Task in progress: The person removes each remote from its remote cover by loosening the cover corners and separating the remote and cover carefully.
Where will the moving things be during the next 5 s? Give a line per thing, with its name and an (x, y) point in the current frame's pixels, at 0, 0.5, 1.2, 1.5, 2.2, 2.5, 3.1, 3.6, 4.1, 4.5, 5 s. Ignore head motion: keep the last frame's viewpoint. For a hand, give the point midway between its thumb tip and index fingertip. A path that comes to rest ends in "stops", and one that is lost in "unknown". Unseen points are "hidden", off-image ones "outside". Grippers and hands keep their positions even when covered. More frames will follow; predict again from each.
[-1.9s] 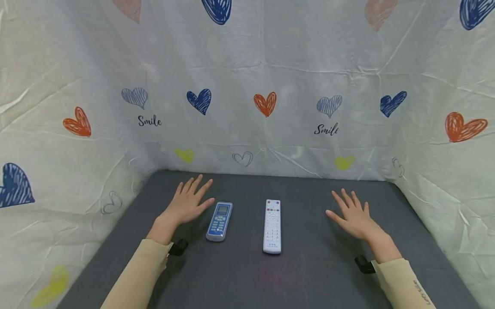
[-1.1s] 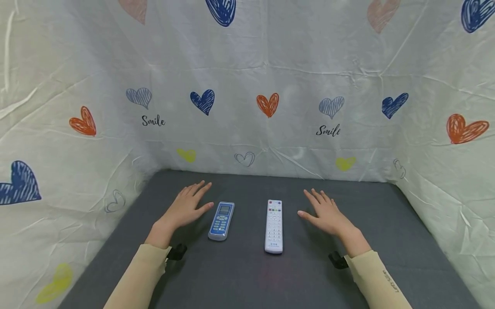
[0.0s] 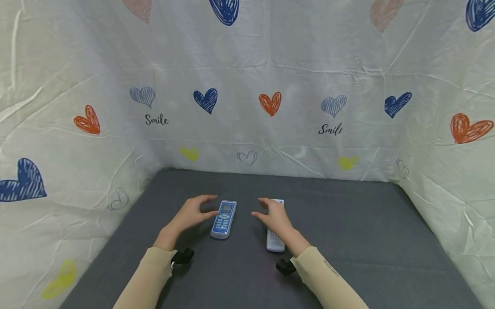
blue and white remote control: (224, 219) (224, 219) (224, 219) (224, 219) (225, 216) (225, 212) (225, 207) (226, 204) (225, 204) (224, 205) (223, 211)
translucent silicone remote cover: (224, 221) (224, 221) (223, 221) (224, 220) (225, 217) (225, 214) (225, 209) (225, 206) (225, 205) (224, 205) (223, 211)
right hand: (241, 204) (225, 208) (220, 214) (219, 216) (219, 212) (219, 209) stops

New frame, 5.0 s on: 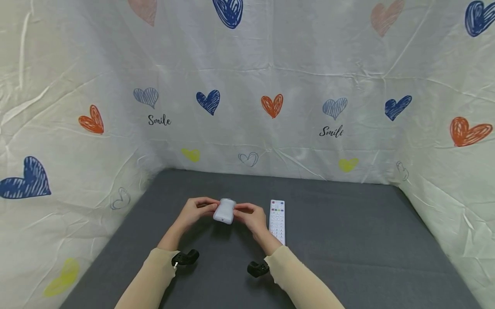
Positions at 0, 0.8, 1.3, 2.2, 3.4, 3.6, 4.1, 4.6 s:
blue and white remote control: (224, 211) (226, 217) (225, 221) stops
translucent silicone remote cover: (224, 211) (226, 218) (225, 222) stops
left hand: (205, 202) (207, 207) (207, 212) (207, 214) (210, 203) stops
right hand: (221, 206) (221, 212) (220, 216) stops

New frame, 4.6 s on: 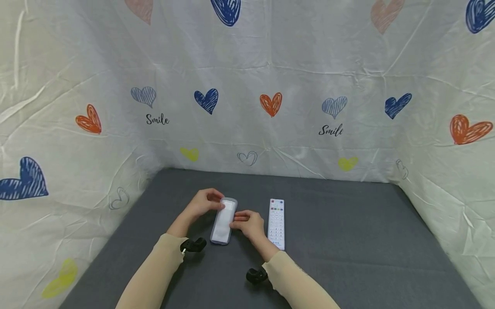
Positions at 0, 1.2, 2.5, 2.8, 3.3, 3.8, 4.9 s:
left hand: (211, 200) (210, 195) (208, 199) (207, 200) (205, 200) (204, 201) (201, 202)
right hand: (219, 216) (218, 211) (220, 202) (218, 200) (218, 199) stops

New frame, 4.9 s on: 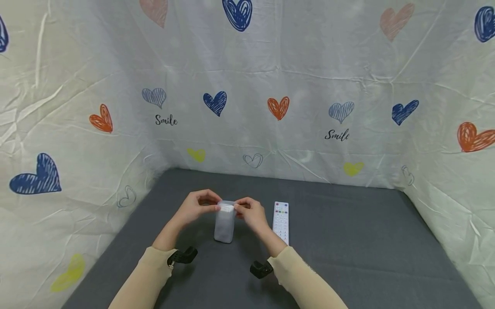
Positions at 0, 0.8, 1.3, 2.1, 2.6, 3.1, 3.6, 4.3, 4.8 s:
left hand: (207, 202) (205, 201) (204, 199) (203, 199) (204, 202) (203, 205) (203, 207) stops
right hand: (221, 202) (220, 200) (220, 200) (219, 201) (220, 203) (219, 207) (219, 208) (220, 211) (220, 213)

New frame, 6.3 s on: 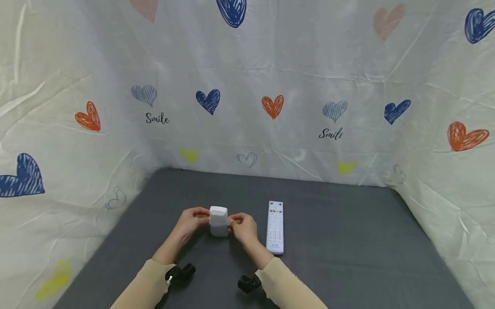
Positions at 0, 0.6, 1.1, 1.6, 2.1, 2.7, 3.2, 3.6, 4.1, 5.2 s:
right hand: (216, 218) (216, 218) (216, 219) (216, 220) (217, 222) (217, 223) (217, 223) (217, 223) (216, 217) (211, 206)

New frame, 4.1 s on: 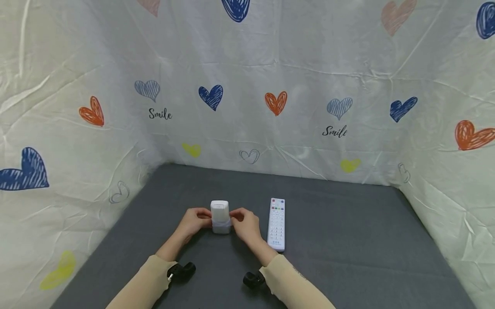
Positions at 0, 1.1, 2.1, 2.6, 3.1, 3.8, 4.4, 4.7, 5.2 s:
blue and white remote control: (220, 216) (222, 214) (226, 210) (227, 209) stops
right hand: (218, 213) (212, 202) (219, 196) (221, 195) stops

